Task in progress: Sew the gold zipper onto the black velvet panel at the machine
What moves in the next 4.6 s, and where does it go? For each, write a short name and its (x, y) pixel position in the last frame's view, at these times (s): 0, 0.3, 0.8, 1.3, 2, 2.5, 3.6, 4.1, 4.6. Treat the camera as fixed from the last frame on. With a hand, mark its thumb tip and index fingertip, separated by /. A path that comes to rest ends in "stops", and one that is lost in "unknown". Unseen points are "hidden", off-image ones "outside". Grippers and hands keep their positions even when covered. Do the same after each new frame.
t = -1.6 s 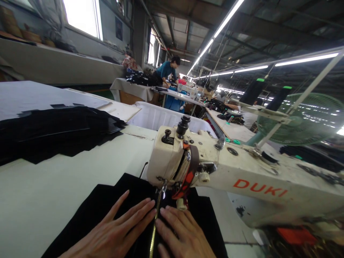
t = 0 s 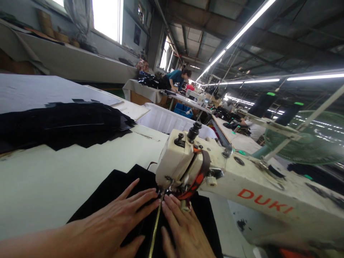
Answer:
black velvet panel with gold zipper: (155, 226) (151, 248) (149, 254) (148, 256) outside outside outside (148, 256) (155, 222)
left hand: (136, 234)/(163, 205) (141, 229)/(163, 203) outside outside outside outside outside outside outside
right hand: (164, 226)/(162, 204) (166, 225)/(161, 202) outside outside outside outside outside outside outside

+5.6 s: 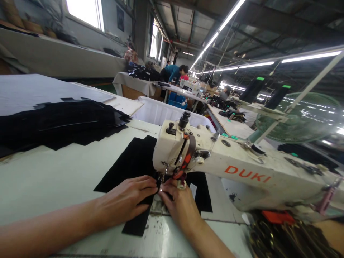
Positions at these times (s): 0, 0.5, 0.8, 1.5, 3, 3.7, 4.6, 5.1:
left hand: (151, 199)/(161, 191) (146, 195)/(161, 192) (147, 198)/(161, 194) (152, 196)/(160, 191) (147, 191)/(161, 190) (150, 190)/(160, 190) (154, 187)/(161, 185) (153, 184)/(160, 185)
right hand: (161, 192)/(157, 190) (161, 193)/(158, 192) (163, 194)/(160, 187) (168, 177)/(167, 177) (162, 186)/(162, 190) (164, 187)/(161, 184) (162, 188)/(160, 183) (160, 194)/(158, 182)

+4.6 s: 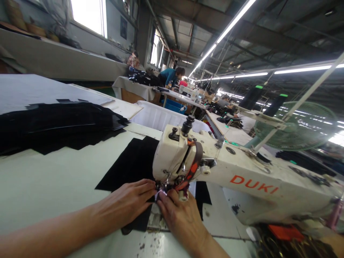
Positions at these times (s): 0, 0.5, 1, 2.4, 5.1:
black velvet panel with gold zipper: (153, 181) (154, 180) (152, 181) (152, 179) outside
left hand: (152, 198)/(160, 195) (151, 194)/(159, 194) (146, 194)/(158, 193) (144, 201)/(161, 199) outside
right hand: (161, 199)/(158, 193) (158, 205)/(156, 192) (157, 206)/(158, 192) (163, 199)/(161, 191) unknown

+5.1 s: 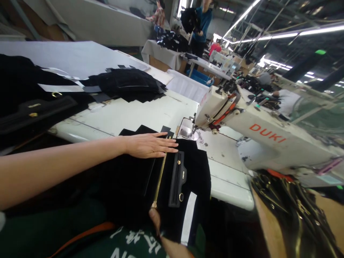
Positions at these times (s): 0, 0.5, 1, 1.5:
black velvet panel with gold zipper: (160, 179) (159, 180) (163, 174) (165, 161)
left hand: (165, 156)/(180, 152) (165, 156)/(181, 152) (166, 149)/(175, 143) (158, 164)/(170, 154)

